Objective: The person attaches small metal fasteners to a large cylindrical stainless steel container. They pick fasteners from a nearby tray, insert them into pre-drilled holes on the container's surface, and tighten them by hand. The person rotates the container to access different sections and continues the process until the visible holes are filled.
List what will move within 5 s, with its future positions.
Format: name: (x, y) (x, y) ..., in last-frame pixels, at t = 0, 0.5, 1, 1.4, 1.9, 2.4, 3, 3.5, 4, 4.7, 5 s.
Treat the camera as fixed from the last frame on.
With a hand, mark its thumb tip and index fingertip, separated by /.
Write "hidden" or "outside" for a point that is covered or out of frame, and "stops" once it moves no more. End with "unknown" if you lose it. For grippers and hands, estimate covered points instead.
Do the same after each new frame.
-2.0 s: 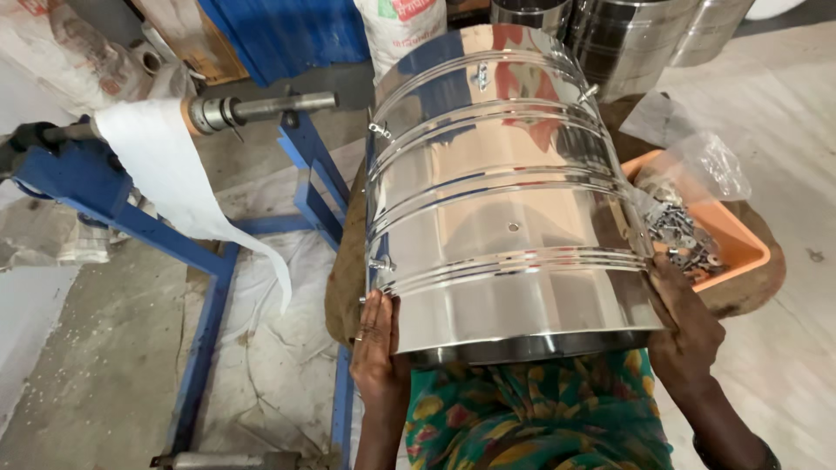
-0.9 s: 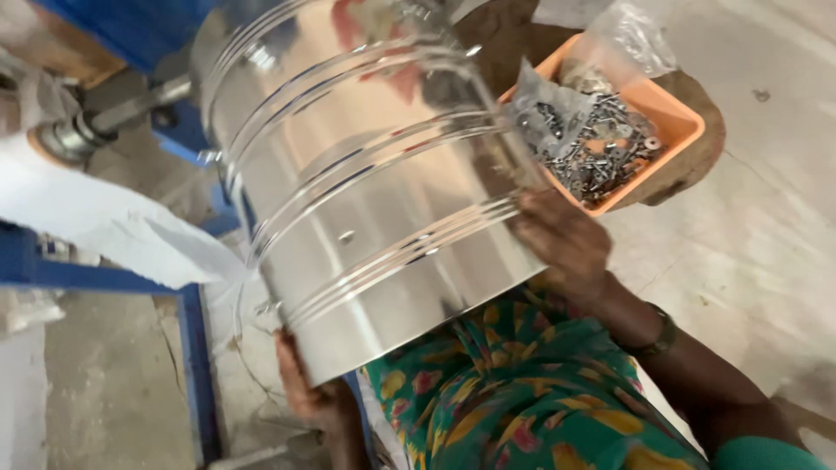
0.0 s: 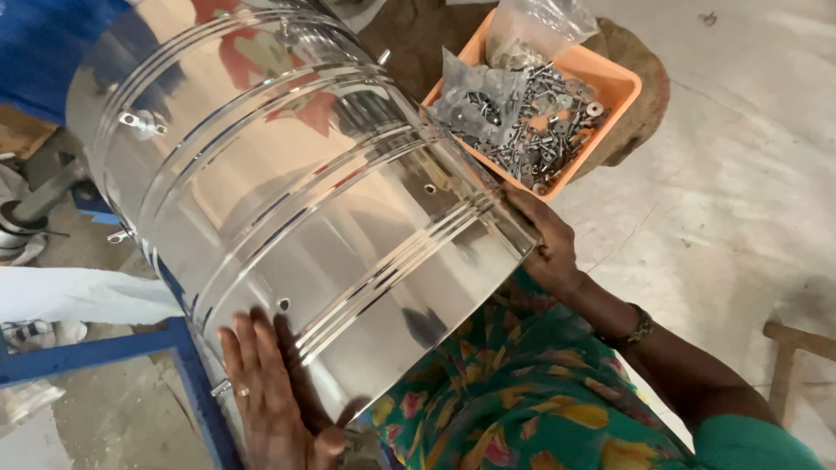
large stainless steel cylindrical container: (307, 196) (304, 210) (302, 210) (298, 209) (297, 212) (299, 211) (298, 209) (300, 214) (297, 212) (304, 210) (308, 211)
left hand: (339, 426)/(256, 334) (347, 346)/(309, 307) (330, 361)/(320, 351) (330, 363)/(318, 353) (329, 363)/(316, 352) (326, 369)/(316, 359) (320, 375)/(310, 367) (321, 372)/(312, 364) (318, 377)/(310, 368) (326, 366)/(314, 356) (338, 358)/(318, 347)
right hand: (509, 229)/(511, 194) (573, 149)/(571, 135) (527, 135)/(526, 131) (515, 135)/(524, 129) (554, 118)/(547, 121) (564, 97)/(564, 99) (521, 154)/(523, 154) (515, 144)/(522, 139) (578, 85)/(569, 84) (524, 139)/(527, 138) (545, 122)/(533, 122)

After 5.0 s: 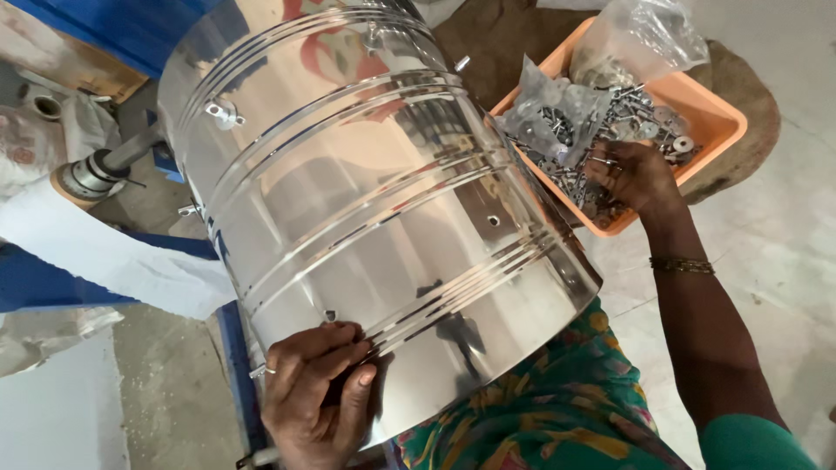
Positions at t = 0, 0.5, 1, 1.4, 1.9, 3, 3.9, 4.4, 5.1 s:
large stainless steel cylindrical container: (372, 209) (349, 221) (311, 261) (302, 279) (309, 273) (282, 278) (273, 289) (278, 284) (269, 288)
small steel stud fastener: hidden hidden (426, 165) (339, 272) (348, 278) (321, 308) (333, 293) (322, 316) (311, 326)
flat metal washer: hidden hidden hidden (382, 306) (327, 310) (314, 324) (333, 308) (320, 322) (312, 327)
left hand: (376, 358)/(360, 343) (371, 350)/(359, 336) (377, 347)/(348, 322) (390, 333)/(355, 300) (328, 315)/(337, 309) (306, 315)/(306, 333) (302, 335)/(287, 311) (301, 332)/(286, 308) (293, 330)/(282, 313)
right hand: (620, 147)/(606, 144) (620, 134)/(612, 121) (462, 149)/(438, 145) (375, 257)/(356, 250) (382, 255)/(358, 243) (341, 303)/(314, 282) (346, 286)/(330, 258) (341, 309)/(318, 287) (368, 377)/(335, 343)

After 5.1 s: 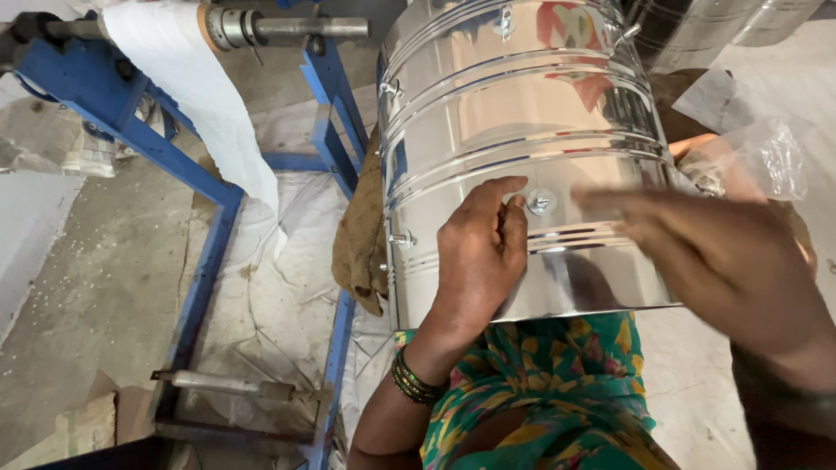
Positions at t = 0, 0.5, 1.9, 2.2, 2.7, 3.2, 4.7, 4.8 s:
large stainless steel cylindrical container: (525, 154) (540, 150) (549, 151) (562, 147) (561, 147) (569, 145) (562, 152) (559, 152)
small steel stud fastener: (541, 201) hidden (570, 207) (575, 209) (584, 208) (614, 203) stops
left hand: (518, 199)/(519, 181) (563, 209)/(551, 193) (587, 222)/(568, 207) (594, 222)/(573, 210) (597, 221)/(581, 208) (626, 214)/(609, 197) stops
right hand: (616, 247)/(587, 214) (534, 319)/(526, 301) (616, 274)/(584, 256) unknown

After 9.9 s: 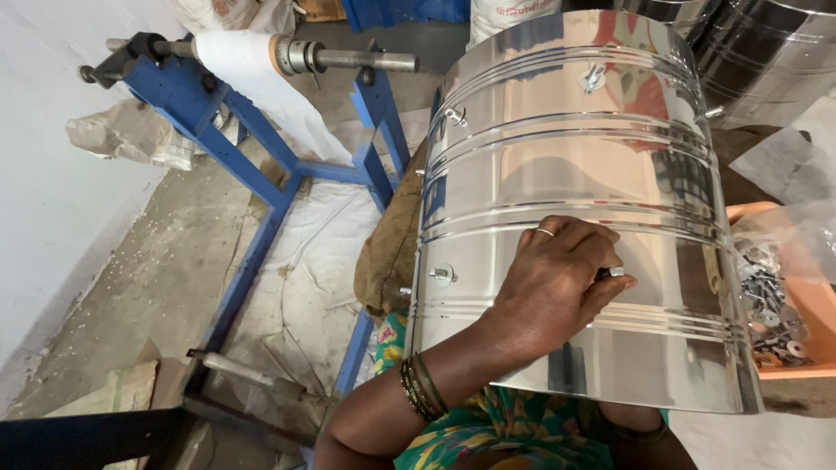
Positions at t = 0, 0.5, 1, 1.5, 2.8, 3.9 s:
large stainless steel cylindrical container: (575, 211) (574, 208) (577, 210) (573, 206) (521, 203) (537, 207)
small steel stud fastener: (615, 272) (614, 268) (616, 271) (595, 263) (457, 256) (457, 256)
left hand: (627, 286)/(608, 262) (626, 284)/(607, 262) (627, 286)/(609, 262) (607, 278)/(588, 264) (506, 370)/(478, 263) (398, 319)/(388, 288)

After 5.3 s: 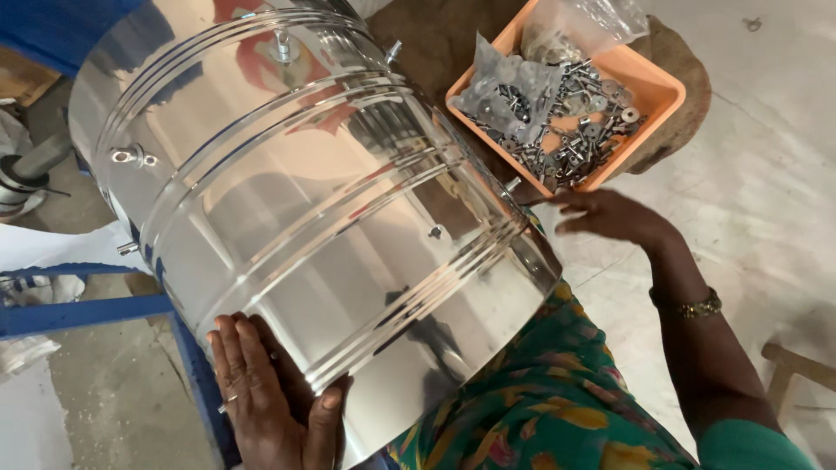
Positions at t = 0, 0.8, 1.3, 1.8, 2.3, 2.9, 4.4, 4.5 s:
large stainless steel cylindrical container: (313, 215) (312, 212) (320, 212) (319, 211) (322, 215) (325, 219) (250, 294) (250, 294)
flat metal washer: hidden hidden hidden hidden (617, 77) hidden (373, 344) (382, 337)
left hand: (338, 379)/(239, 330) (322, 399)/(236, 342) (324, 398)/(240, 340) (318, 393)/(239, 339) (322, 400)/(240, 342) (315, 397)/(234, 347) (360, 401)/(320, 377) (359, 400)/(318, 376)
right hand: (561, 230)/(555, 201) (553, 125)/(556, 117) (619, 68)/(612, 71) (607, 96)/(609, 86) (622, 72)/(627, 68) (542, 135)/(554, 130) (340, 299)/(329, 303) (351, 291)/(347, 298)

